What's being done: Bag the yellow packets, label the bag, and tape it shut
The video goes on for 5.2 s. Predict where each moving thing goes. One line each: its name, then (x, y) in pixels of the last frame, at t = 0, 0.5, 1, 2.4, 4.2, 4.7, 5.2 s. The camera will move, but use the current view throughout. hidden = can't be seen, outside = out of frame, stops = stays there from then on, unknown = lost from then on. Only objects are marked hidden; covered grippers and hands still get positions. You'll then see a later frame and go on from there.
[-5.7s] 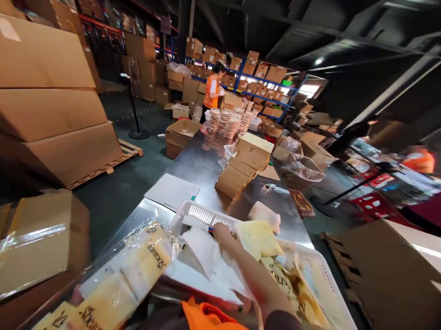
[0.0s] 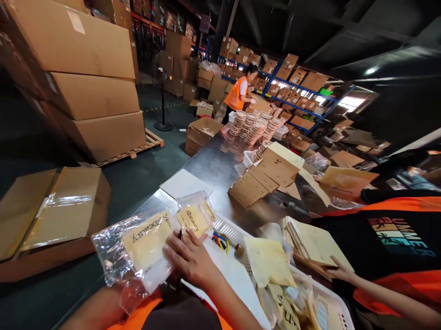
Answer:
clear plastic bag of yellow packets: (152, 240) (228, 210) (191, 206) (141, 247) (150, 213) (187, 226) (187, 226)
black marker pen: (181, 236) (209, 236) (234, 237) (181, 245) hidden hidden hidden

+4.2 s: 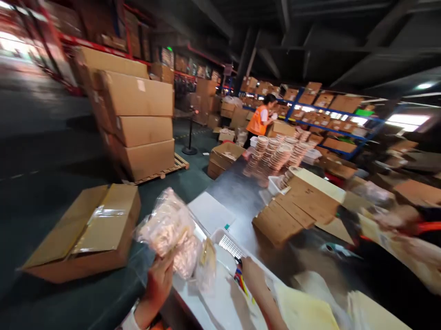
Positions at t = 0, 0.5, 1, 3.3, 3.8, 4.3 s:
clear plastic bag of yellow packets: (176, 234) (208, 254) stops
yellow and black tape dispenser: (179, 255) (179, 255) (179, 255) (172, 254) (146, 268) (115, 321)

